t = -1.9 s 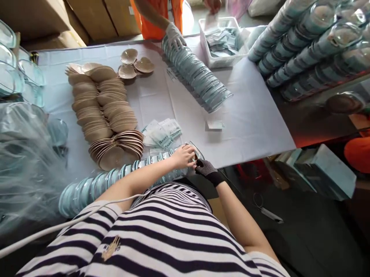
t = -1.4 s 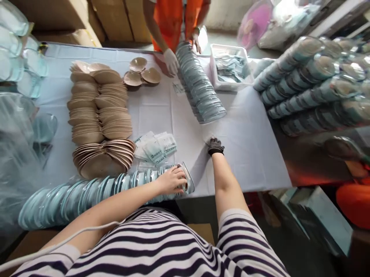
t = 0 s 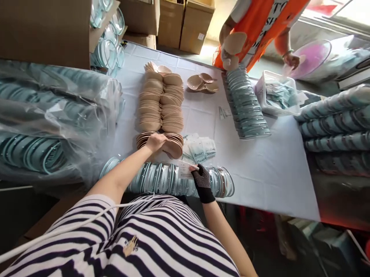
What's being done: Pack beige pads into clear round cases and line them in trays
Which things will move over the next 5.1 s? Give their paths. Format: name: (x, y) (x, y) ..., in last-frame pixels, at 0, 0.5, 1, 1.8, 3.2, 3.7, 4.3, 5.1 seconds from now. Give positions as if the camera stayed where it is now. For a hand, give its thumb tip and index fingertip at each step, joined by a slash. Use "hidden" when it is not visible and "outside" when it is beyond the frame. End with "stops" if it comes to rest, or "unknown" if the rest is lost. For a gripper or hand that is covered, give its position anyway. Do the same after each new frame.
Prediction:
small white sachet: (185, 168) (183, 164) (204, 162) hidden hidden hidden hidden hidden
beige pad pair: (172, 148) (178, 152) (193, 160) (212, 179) (211, 203) (212, 195) (211, 194) hidden
left hand: (167, 141)/(166, 142) (174, 148)/(176, 149) (189, 152)/(190, 157) (204, 162)/(210, 169) (212, 189)/(212, 190) (210, 183)/(218, 173) (209, 188)/(220, 177) (210, 191)/(220, 179)
right hand: (190, 167)/(191, 169) (187, 161)/(187, 162) (208, 148)/(204, 146) (217, 189)/(218, 179) (213, 213)/(216, 206) (212, 201)/(215, 194) (213, 196)/(210, 194) (209, 198)/(210, 202)

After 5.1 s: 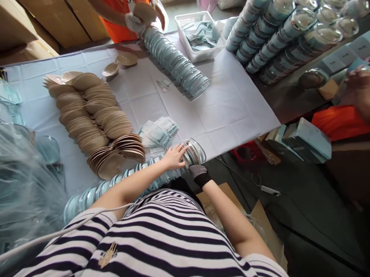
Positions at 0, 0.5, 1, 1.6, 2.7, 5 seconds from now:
small white sachet: hidden hidden (150, 131) (146, 159) (130, 151) hidden
beige pad pair: hidden hidden hidden (119, 157) (130, 154) hidden
left hand: (185, 163)/(188, 147) (158, 155)/(162, 150) (156, 154)/(157, 149) (143, 159)/(147, 159) (127, 158)/(133, 152) (175, 177)/(178, 166)
right hand: (188, 168)/(190, 171) (157, 134)/(158, 127) (154, 140)/(153, 141) (149, 155)/(146, 158) (132, 142)/(133, 141) unknown

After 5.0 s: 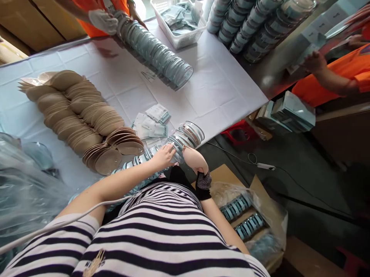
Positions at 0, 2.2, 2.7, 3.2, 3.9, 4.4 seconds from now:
row of clear round cases: (139, 168) (141, 175) (139, 171) (137, 172) (143, 167) (148, 166)
small white sachet: hidden hidden hidden hidden (156, 126) (140, 134)
left hand: (174, 162)/(175, 152) (171, 159)/(177, 145) (172, 158)/(176, 143) unknown

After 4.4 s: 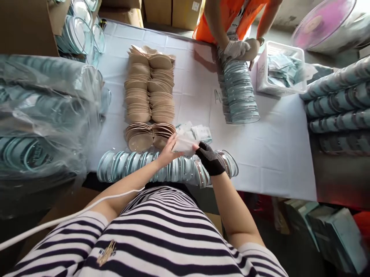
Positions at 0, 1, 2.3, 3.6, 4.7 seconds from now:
small white sachet: (185, 145) (171, 150) (171, 164) (163, 151) hidden
beige pad pair: (162, 141) (168, 134) (168, 143) (162, 162) (191, 193)
left hand: (183, 153)/(178, 139) (160, 131)/(166, 126) (168, 142)/(175, 140) (158, 132)/(175, 137) (183, 179)/(184, 175)
right hand: (193, 143)/(189, 144) (177, 149)/(177, 150) (177, 161)/(177, 156) (171, 157)/(171, 145) (188, 197)/(193, 191)

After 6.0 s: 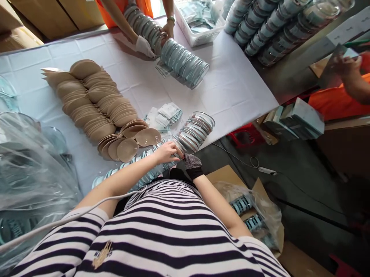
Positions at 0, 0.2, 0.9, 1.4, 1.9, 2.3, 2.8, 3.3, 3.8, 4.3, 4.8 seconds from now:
small white sachet: hidden hidden hidden hidden hidden hidden (170, 111) (151, 145) (156, 144) (148, 135) (134, 120)
beige pad pair: (148, 137) (148, 137) (148, 137) (148, 137) (148, 137) (148, 137) (148, 137) (148, 137) (150, 137) (148, 128) (136, 131)
left hand: (180, 160)/(175, 157) (180, 160)/(177, 156) (179, 158)/(178, 156) (182, 161)/(181, 157) (166, 145)/(168, 145) (152, 139)/(154, 138) (147, 152)/(151, 151) (147, 147)/(150, 146) (150, 132)/(148, 131) (139, 127)/(144, 125) (125, 137)/(131, 132)
right hand: (181, 158)/(183, 158) (182, 158)/(181, 157) (178, 161)/(179, 158) (182, 132)/(179, 131) (170, 119)/(170, 116) (171, 115)/(172, 114) (172, 115)/(172, 116) (154, 142)/(157, 142) (161, 141)/(160, 136) (149, 131)/(148, 130) (134, 115)/(136, 117)

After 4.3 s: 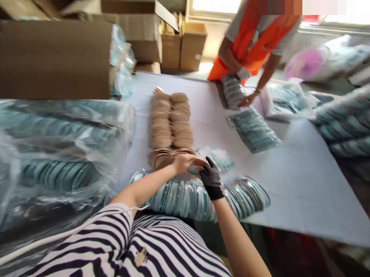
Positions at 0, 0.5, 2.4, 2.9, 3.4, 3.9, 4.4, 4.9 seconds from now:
row of clear round cases: (197, 200) (197, 200) (184, 198) (185, 199) (185, 197) (188, 195) (192, 193) (192, 193)
small white sachet: (195, 169) (204, 158) hidden hidden hidden hidden hidden hidden
beige pad pair: (197, 162) (195, 164) (199, 211) hidden hidden hidden hidden hidden
beige pad pair: hidden hidden (189, 169) (189, 169) (189, 169) (191, 168) (194, 165) (198, 167)
left hand: (194, 159)/(198, 159) (189, 167)/(193, 163) (194, 212)/(200, 205) (194, 215)/(198, 206) (196, 212)/(198, 207) (191, 171)/(191, 165) (187, 159)/(189, 158) (191, 160)/(194, 159)
right hand: (199, 166)/(198, 164) (208, 155)/(206, 156) (196, 223)/(202, 221) (192, 215)/(195, 210) (190, 212)/(192, 214) (192, 213)/(193, 216) (208, 174)/(209, 166) (223, 163)/(224, 158)

